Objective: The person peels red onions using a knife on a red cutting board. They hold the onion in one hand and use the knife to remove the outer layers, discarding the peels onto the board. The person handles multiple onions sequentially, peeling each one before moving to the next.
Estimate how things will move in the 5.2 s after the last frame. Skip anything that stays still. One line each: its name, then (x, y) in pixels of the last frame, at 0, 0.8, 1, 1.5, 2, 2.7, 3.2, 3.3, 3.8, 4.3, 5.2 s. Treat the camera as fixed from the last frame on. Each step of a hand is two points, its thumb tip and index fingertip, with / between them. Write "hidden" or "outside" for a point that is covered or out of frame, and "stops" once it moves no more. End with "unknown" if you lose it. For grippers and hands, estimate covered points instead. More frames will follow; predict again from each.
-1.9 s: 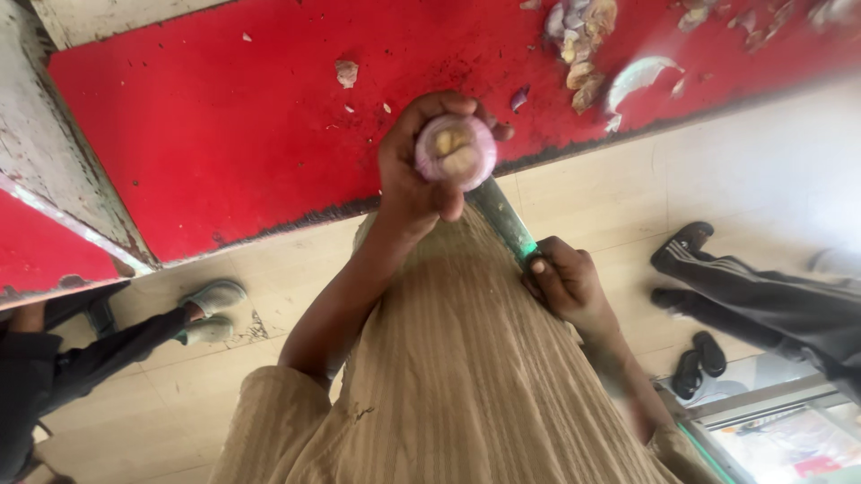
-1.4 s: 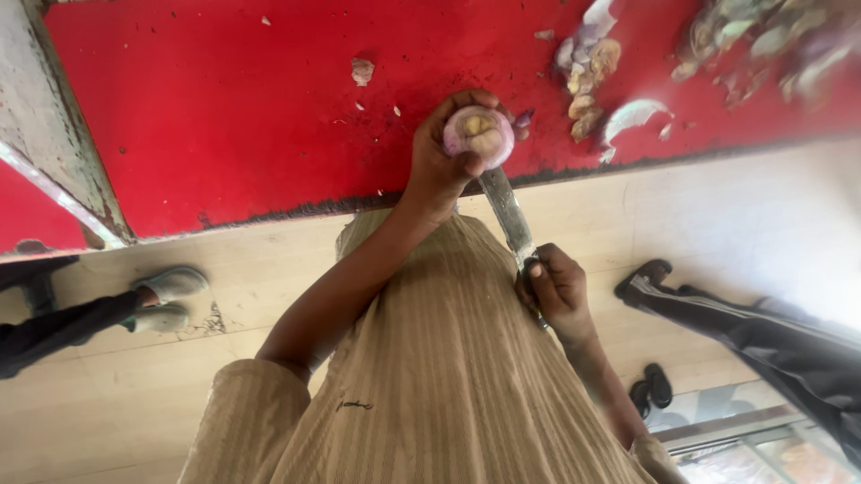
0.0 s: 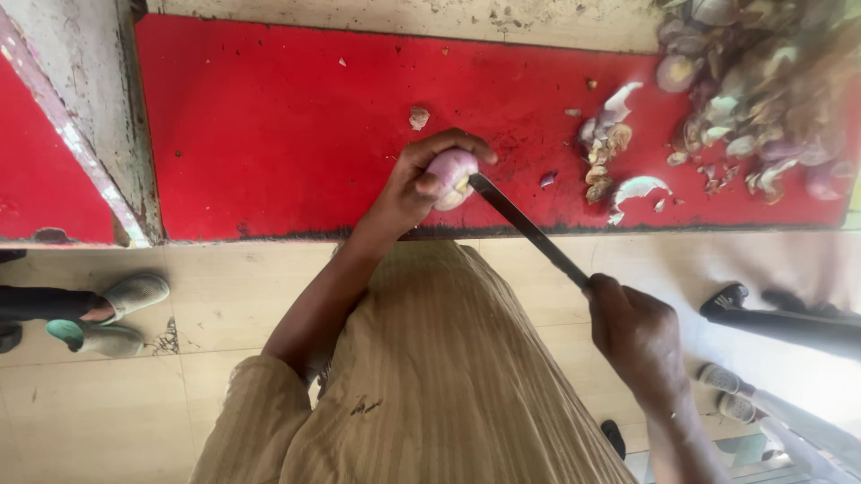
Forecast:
peeled red onion: (452, 177) (457, 172) (468, 176) (492, 189) (485, 180) (496, 170) (500, 147) (504, 151) (506, 158) (527, 126) (519, 76)
long knife with green and yellow handle: (554, 255) (555, 253) (548, 261) (559, 254) (535, 271) (535, 285) (529, 259) (530, 260) (528, 269) (532, 248) (561, 229)
left hand: (424, 194)/(483, 159) (478, 177)/(487, 170) (495, 192)/(484, 162) (501, 199)/(507, 158) (482, 175)/(499, 136) (500, 153)/(507, 117) (504, 121)/(516, 123) (500, 120)/(515, 119) (510, 119)/(520, 142) (539, 71)/(543, 114) (514, 55)/(541, 17)
right hand: (588, 289)/(592, 285) (589, 286)/(595, 288) (575, 291)/(581, 301) (582, 273)/(582, 273) (550, 285)/(550, 306) (550, 286)/(541, 310) (534, 273)/(534, 296) (535, 274)/(536, 295) (535, 282)/(534, 305) (538, 268)/(532, 285) (572, 266)/(574, 274)

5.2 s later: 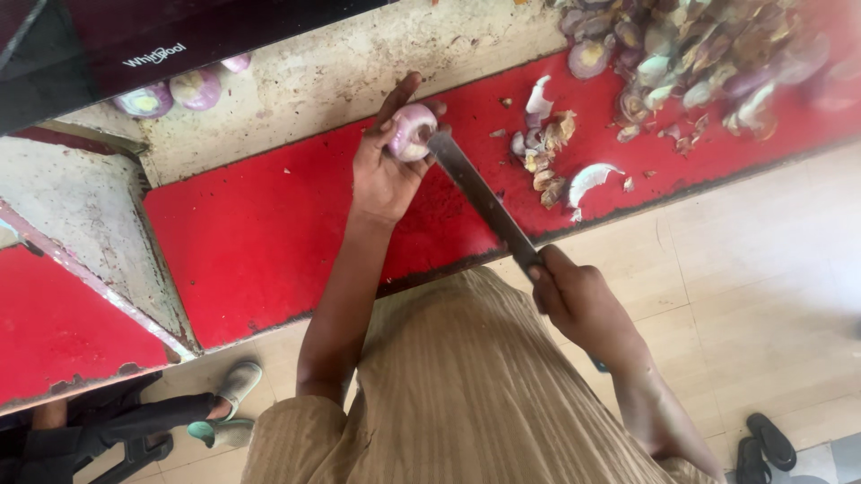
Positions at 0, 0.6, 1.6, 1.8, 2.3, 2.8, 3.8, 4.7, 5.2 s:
peeled red onion: (412, 132) (440, 182) (459, 185) (387, 159) (337, 164) (436, 203) (440, 216) (444, 216) (419, 193)
long knife with green and yellow handle: (513, 239) (505, 288) (497, 253) (477, 235) (546, 315) (544, 310) (514, 269) (518, 304) (535, 231)
left hand: (392, 121)/(414, 80) (431, 202)/(409, 84) (472, 199)/(402, 98) (405, 160)/(314, 132) (385, 166)/(274, 130) (466, 225)/(430, 173) (450, 241)/(435, 170) (444, 237)/(463, 199) (433, 218)/(416, 167)
right hand: (534, 271)/(542, 277) (523, 285)/(519, 311) (503, 281)/(499, 285) (508, 258)/(511, 249) (565, 352)/(544, 322) (576, 339)/(565, 306) (552, 310)/(529, 263) (538, 314)/(507, 286) (565, 274)/(553, 227)

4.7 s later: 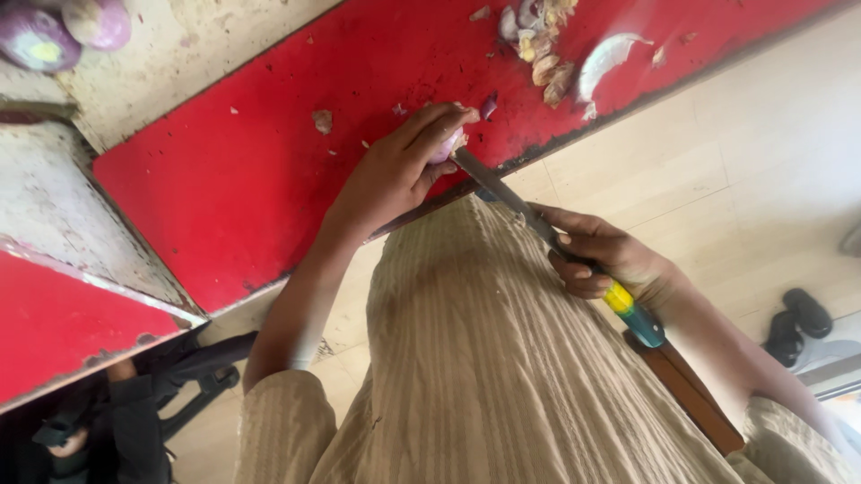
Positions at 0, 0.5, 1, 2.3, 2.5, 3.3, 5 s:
peeled red onion: (445, 141) (410, 116) (407, 118) (387, 96) (391, 105) (398, 119) (399, 91)
long knife with green and yellow handle: (545, 234) (563, 145) (504, 184) (534, 122) (509, 155) (521, 124) (541, 173)
left hand: (449, 165)/(466, 116) (433, 145)/(399, 82) (424, 146)/(398, 91) (393, 114)/(364, 70) (397, 114)/(368, 73) (400, 126)/(378, 90) (399, 94)/(381, 59)
right hand: (569, 244)/(531, 214) (603, 196)/(586, 139) (554, 224)/(522, 171) (590, 193)/(563, 136) (578, 203)/(532, 157) (633, 159)/(545, 111) (573, 209)/(551, 167)

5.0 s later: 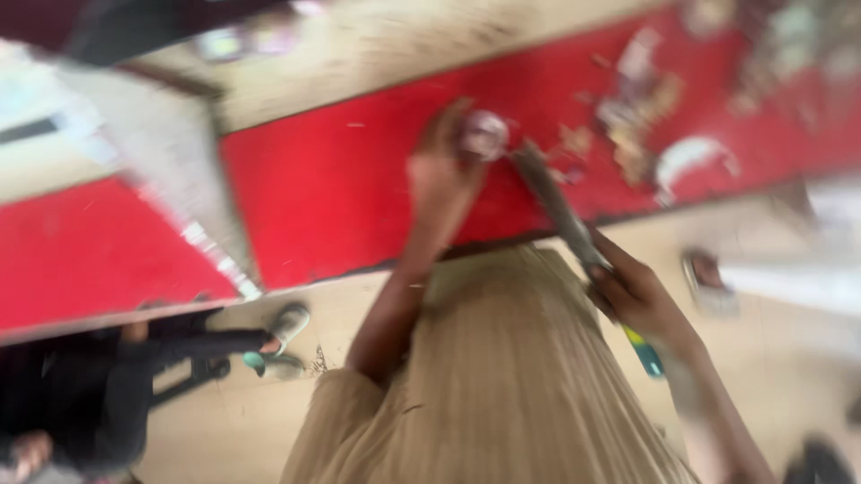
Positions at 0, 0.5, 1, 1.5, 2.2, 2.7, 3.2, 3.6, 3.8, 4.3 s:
peeled red onion: (483, 136) (510, 128) (510, 133) (492, 89) (501, 115) (506, 114) (510, 115) (417, 102) (323, 127) (567, 45)
long knife with green and yellow handle: (576, 239) (575, 140) (607, 165) (639, 190) (584, 180) (598, 185) (589, 186) (582, 185) (498, 174) (752, 82)
left hand: (482, 138)/(477, 106) (503, 122)/(497, 89) (506, 134)/(502, 131) (493, 120)/(471, 73) (501, 145)/(497, 83) (504, 152)/(495, 81) (508, 143)/(508, 86) (443, 124)/(409, 82) (360, 136)/(307, 106) (584, 62)/(555, 0)
right hand: (597, 278)/(586, 237) (562, 188)/(552, 146) unknown

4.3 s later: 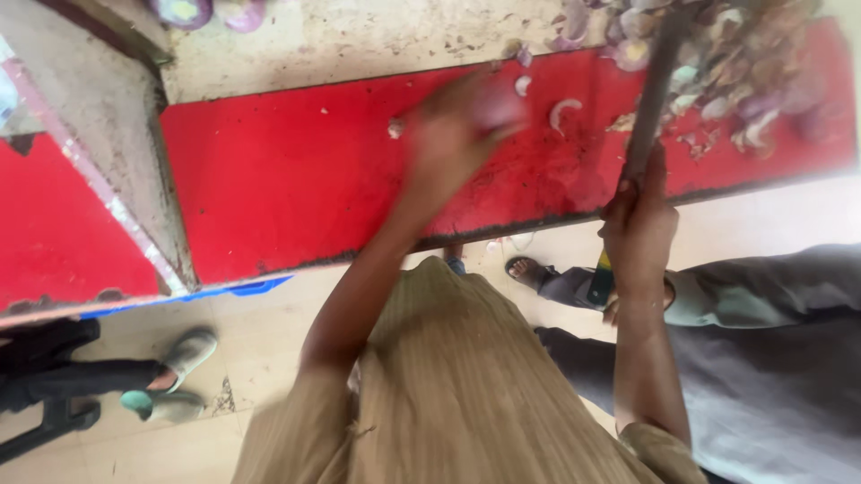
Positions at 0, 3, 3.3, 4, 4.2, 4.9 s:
long knife with green and yellow handle: (639, 151) hidden (683, 103) (632, 90) (511, 68) (457, 108)
small unpeeled red onion: hidden hidden hidden (400, 106) (332, 152) (372, 115)
pile of onion peels: (720, 67) outside outside stops
left hand: (509, 125)/(484, 72) (447, 3)/outside outside (429, 124)/(396, 69) (364, 168)/(312, 132) unknown
right hand: (631, 186)/(660, 144) outside (700, 113)/(698, 100) (639, 110)/(636, 87) (528, 90)/(514, 71) (456, 159)/(441, 146)

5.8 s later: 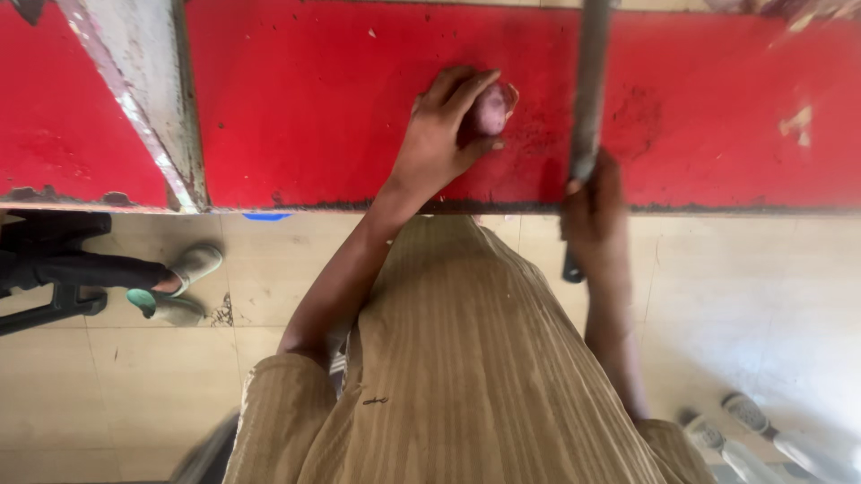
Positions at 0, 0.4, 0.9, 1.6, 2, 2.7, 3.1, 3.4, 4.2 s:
long knife with green and yellow handle: (584, 141) (552, 112) (552, 112) (580, 118) (531, 141) (511, 124) (502, 165) (566, 154) (509, 139)
small unpeeled red onion: (491, 109) (499, 105) (528, 107) (477, 114) (470, 113) (485, 111) (489, 93) (468, 142) (487, 128)
left hand: (501, 146)/(494, 73) (502, 149)/(492, 91) (357, 273)/(360, 253) (478, 142)/(484, 88) (485, 140)/(468, 85) (490, 140)/(476, 94) (492, 127)/(475, 83) (476, 161)/(470, 99) (485, 161)/(479, 102)
right hand: (576, 181)/(581, 150) (557, 144)/(584, 113) (578, 154)/(600, 129) (555, 192)/(576, 157) (534, 222)/(555, 163) (518, 214)/(532, 152) (519, 238)/(516, 184) (585, 198)/(604, 137) (517, 221)/(532, 163)

